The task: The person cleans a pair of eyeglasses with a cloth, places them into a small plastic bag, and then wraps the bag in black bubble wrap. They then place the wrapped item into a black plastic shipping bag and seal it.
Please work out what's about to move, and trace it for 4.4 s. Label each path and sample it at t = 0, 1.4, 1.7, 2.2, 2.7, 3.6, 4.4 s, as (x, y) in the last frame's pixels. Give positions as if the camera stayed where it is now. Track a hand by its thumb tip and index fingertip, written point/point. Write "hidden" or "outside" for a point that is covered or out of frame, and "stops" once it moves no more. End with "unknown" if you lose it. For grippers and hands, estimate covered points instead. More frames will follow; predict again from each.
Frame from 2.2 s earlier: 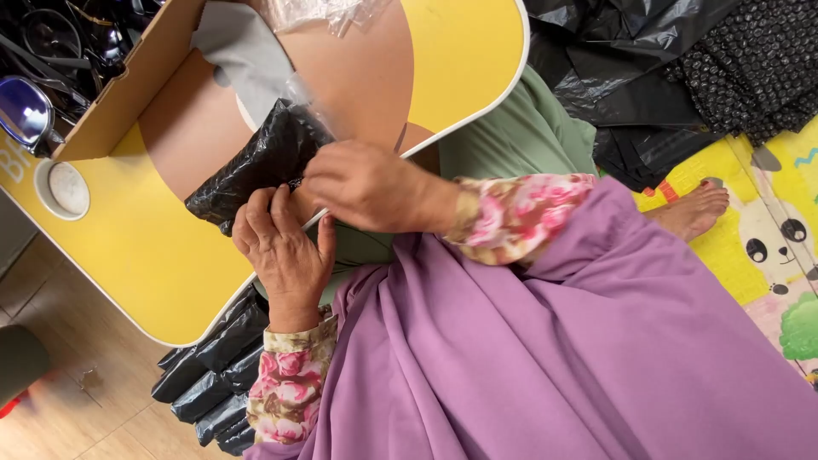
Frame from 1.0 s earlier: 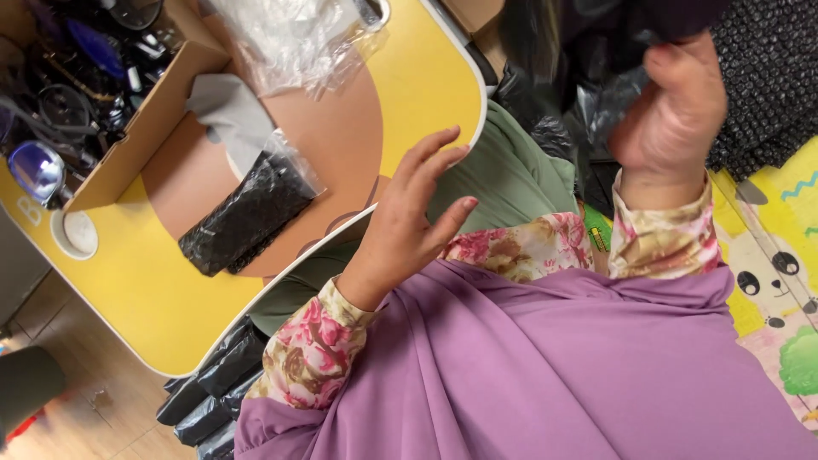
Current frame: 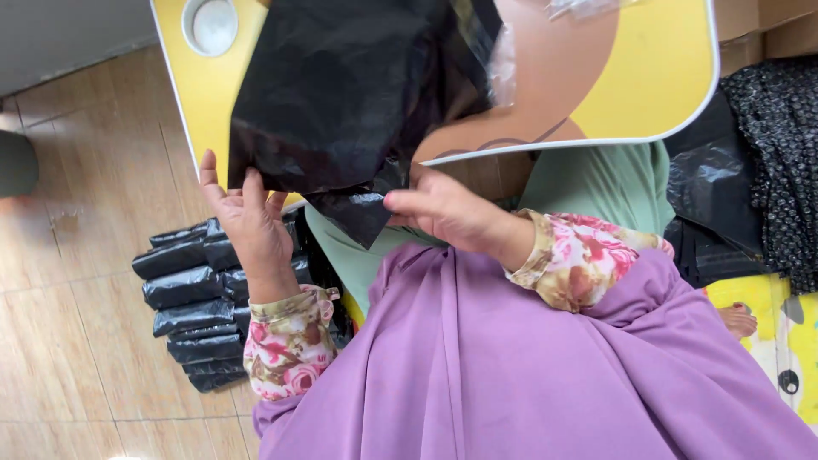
black bubble-wrapped eyeglasses packet: (367, 102) (367, 102) (367, 102) (445, 90) (459, 69) (475, 78) (445, 59)
black plastic shipping bag: (358, 102) (323, 138) (311, 134) (303, 137) (302, 118) (316, 109) (301, 111)
left hand: (253, 170)/(209, 155) (200, 130)/(202, 118) (194, 107)/(175, 87) (285, 152)/(251, 115) (300, 115)/(265, 81) (247, 146)/(212, 110) (284, 141)/(259, 100)
right hand: (383, 199)/(376, 175) (431, 164)/(434, 175) (413, 183)/(415, 192) (441, 108)/(427, 64) (454, 87)/(450, 35) (388, 207)/(366, 140) (449, 82)/(467, 6)

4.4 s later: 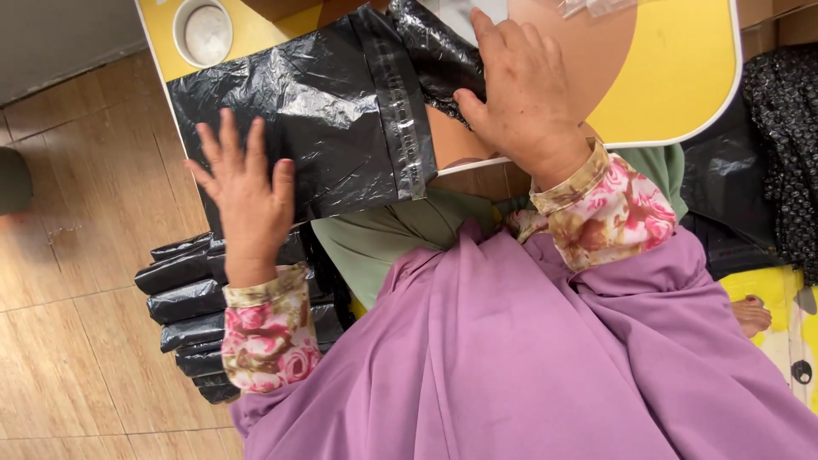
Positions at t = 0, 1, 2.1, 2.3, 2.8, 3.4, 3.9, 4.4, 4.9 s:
black bubble-wrapped eyeglasses packet: (454, 66) (396, 121) (463, 117) (451, 117) (438, 129) (406, 148) (403, 130) (398, 121) (387, 111)
black plastic shipping bag: (304, 125) (286, 142) (302, 128) (302, 128) (292, 127) (295, 134) (293, 126) (287, 114) (291, 108)
left hand: (289, 157)/(261, 115) (384, 138)/(389, 118) (390, 132)/(372, 123) (375, 138)/(371, 129) (356, 147)/(364, 137) (352, 157)/(355, 117) (363, 168)/(367, 117) (365, 180)/(366, 164) (363, 181)/(360, 157)
right hand: (458, 90)/(475, 11) (422, 173)/(452, 68) (492, 107)/(490, 106) (480, 111)/(480, 92) (465, 122)/(450, 118) (420, 137)/(402, 136) (409, 114)/(395, 109) (429, 192)/(399, 147) (424, 184)/(383, 159)

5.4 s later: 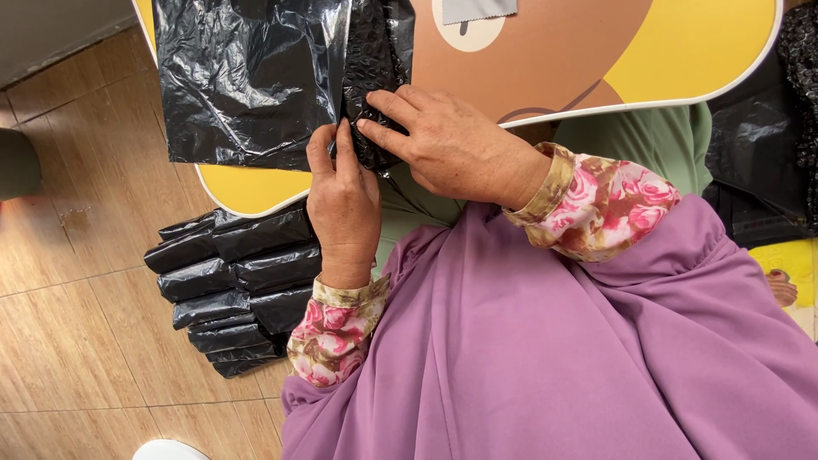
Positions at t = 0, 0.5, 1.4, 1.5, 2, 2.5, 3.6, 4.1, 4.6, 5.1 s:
black bubble-wrapped eyeglasses packet: (372, 74) (361, 69) (351, 67) (343, 64) (347, 70) (361, 104) hidden hidden hidden hidden
black plastic shipping bag: (279, 72) (274, 71) (269, 74) (265, 78) (262, 88) (280, 100) (276, 93) (259, 87) (251, 91) (263, 98)
left hand: (354, 166)/(343, 124) (346, 162)/(335, 119) (351, 151)/(336, 112) (352, 150)/(333, 110) (426, 153)/(393, 111) (461, 182)/(424, 142) (459, 200)/(430, 142) (447, 189)/(430, 147) (428, 181)/(425, 153) (430, 252)/(438, 220)
right hand: (413, 151)/(363, 123) (388, 142)/(350, 117) (369, 146)/(350, 131) (370, 144)/(343, 132) (403, 118)/(391, 89) (395, 158)/(372, 122) (324, 116)/(334, 123) (285, 111)/(283, 105) (294, 119)/(280, 103) (321, 135)/(294, 107)

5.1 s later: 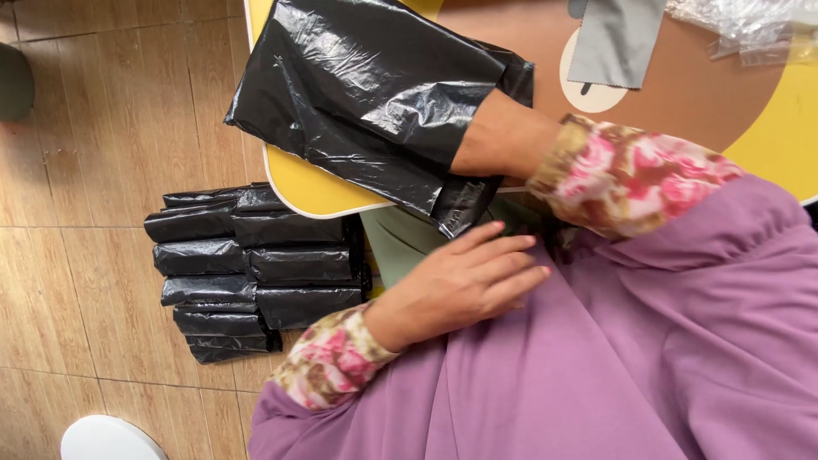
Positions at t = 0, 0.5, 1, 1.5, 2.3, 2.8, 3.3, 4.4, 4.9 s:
black plastic shipping bag: (377, 105) (399, 120) (421, 165) (498, 155) (499, 133) (490, 123) (485, 116) (494, 103) (493, 109)
left hand: (533, 301)/(546, 271) (401, 144)/(371, 82) (423, 183)/(404, 122) (520, 186)/(523, 119) (511, 172)/(489, 103) (512, 169)/(492, 102) (515, 167)/(494, 100) (524, 162)/(505, 100) (521, 158)/(508, 100)
right hand: (426, 156)/(402, 120) (497, 79)/(517, 50) (532, 191)/(518, 169) (520, 162)/(529, 92) (540, 131)/(539, 96) (516, 123)/(524, 88) (520, 113)/(527, 85) (527, 114)/(531, 86) (527, 114)/(534, 111)

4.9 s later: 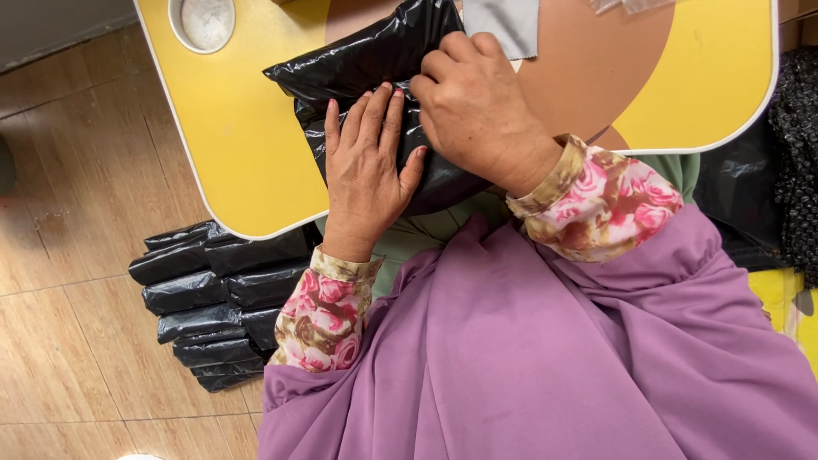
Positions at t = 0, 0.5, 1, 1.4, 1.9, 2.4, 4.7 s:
black plastic shipping bag: (387, 102) (388, 97) (385, 97) (386, 103) (382, 102) (386, 104) (402, 118)
left hand: (425, 144)/(400, 91) (426, 150)/(399, 95) (426, 148)/(391, 96) (389, 153)/(360, 104) (385, 151)/(356, 102) (381, 148)/(342, 102) (314, 93)/(320, 60)
right hand: (423, 100)/(429, 96) (426, 106)/(400, 76) (422, 110)/(399, 75) (417, 112)/(397, 80) (397, 111)/(377, 85) (407, 118)/(385, 93) (440, 76)/(467, 21)

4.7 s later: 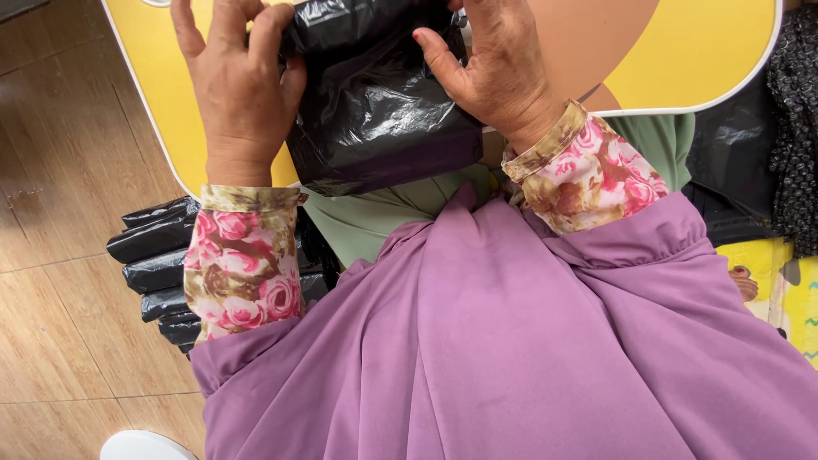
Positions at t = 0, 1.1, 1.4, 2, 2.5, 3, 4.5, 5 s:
black plastic shipping bag: (381, 79) (369, 99) (367, 101) (367, 100) (359, 89) (358, 86) (356, 104) (358, 105)
left hand: (286, 53)/(289, 13) (276, 111)/(268, 95) (275, 108)/(273, 96) (292, 102)/(265, 96) (292, 117)/(261, 94) (282, 113)/(253, 85) (282, 112)/(252, 97) (282, 122)/(269, 118)
right hand: (421, 31)/outside (445, 52)/(428, 38) (425, 61)/(440, 40) (418, 51)/(430, 36) (419, 51)/(421, 31) (417, 52)/(420, 33) (423, 54)/outside (448, 62)/(436, 53)

